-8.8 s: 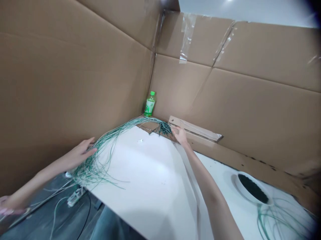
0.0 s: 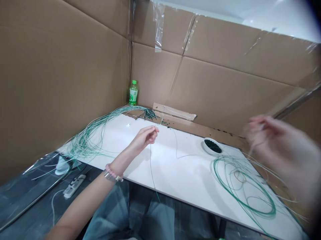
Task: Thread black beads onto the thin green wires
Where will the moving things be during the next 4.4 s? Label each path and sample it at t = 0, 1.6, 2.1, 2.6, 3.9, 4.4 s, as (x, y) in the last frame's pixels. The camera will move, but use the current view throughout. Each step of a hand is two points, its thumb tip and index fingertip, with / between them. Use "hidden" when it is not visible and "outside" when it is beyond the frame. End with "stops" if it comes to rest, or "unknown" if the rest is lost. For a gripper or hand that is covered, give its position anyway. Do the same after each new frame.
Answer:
thin green wire: (176, 137) (184, 129) (195, 139) (189, 143) (157, 170) (135, 152)
left hand: (157, 128)/(158, 132) (147, 132)/(143, 136) (143, 138)/(145, 143) (141, 142)/(144, 146) (129, 144)/(126, 143) (178, 153)/(184, 160)

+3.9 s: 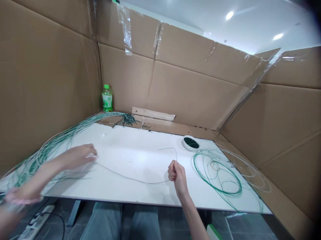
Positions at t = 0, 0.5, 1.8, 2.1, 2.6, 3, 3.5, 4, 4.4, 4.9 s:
thin green wire: (138, 181) (111, 167) (113, 158) (114, 159) (114, 159) (116, 159) (113, 151) (114, 153) (115, 152) (111, 152)
left hand: (102, 159)/(99, 158) (157, 159)/(164, 164) (156, 162)/(147, 176) (158, 169)/(148, 182) (158, 176)/(145, 187) (155, 170)/(148, 185) (125, 158)/(122, 168) (126, 161)/(124, 170) stops
right hand: (174, 160)/(170, 170) (151, 178)/(149, 191) (162, 167)/(157, 164) (160, 159)/(160, 164) (152, 173)/(152, 175) (150, 168)/(152, 172) (186, 134)/(187, 134) (193, 145)/(193, 143) (199, 146)/(200, 144) (186, 144)/(187, 142)

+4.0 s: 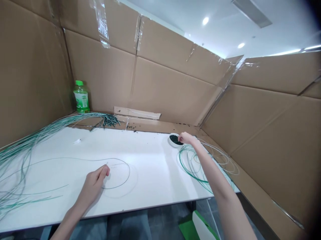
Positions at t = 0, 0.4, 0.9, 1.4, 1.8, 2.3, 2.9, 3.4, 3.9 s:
pinch of black beads: hidden hidden hidden (171, 133) (155, 144) stops
right hand: (178, 141)/(178, 140) (184, 142)/(184, 140) (171, 141)/(172, 139) (168, 135)/(168, 134) (153, 143)/(153, 141) (157, 141)/(157, 140) stops

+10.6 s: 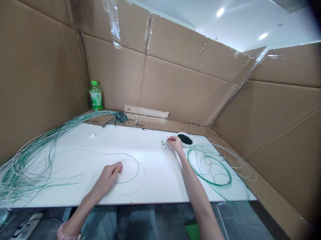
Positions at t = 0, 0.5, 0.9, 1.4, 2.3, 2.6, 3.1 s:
right hand: (167, 137)/(168, 136) (167, 139)/(167, 138) (168, 140)/(168, 138) (168, 141)/(168, 139) (179, 134)/(180, 133) (180, 132)/(181, 131) (168, 137)/(168, 136)

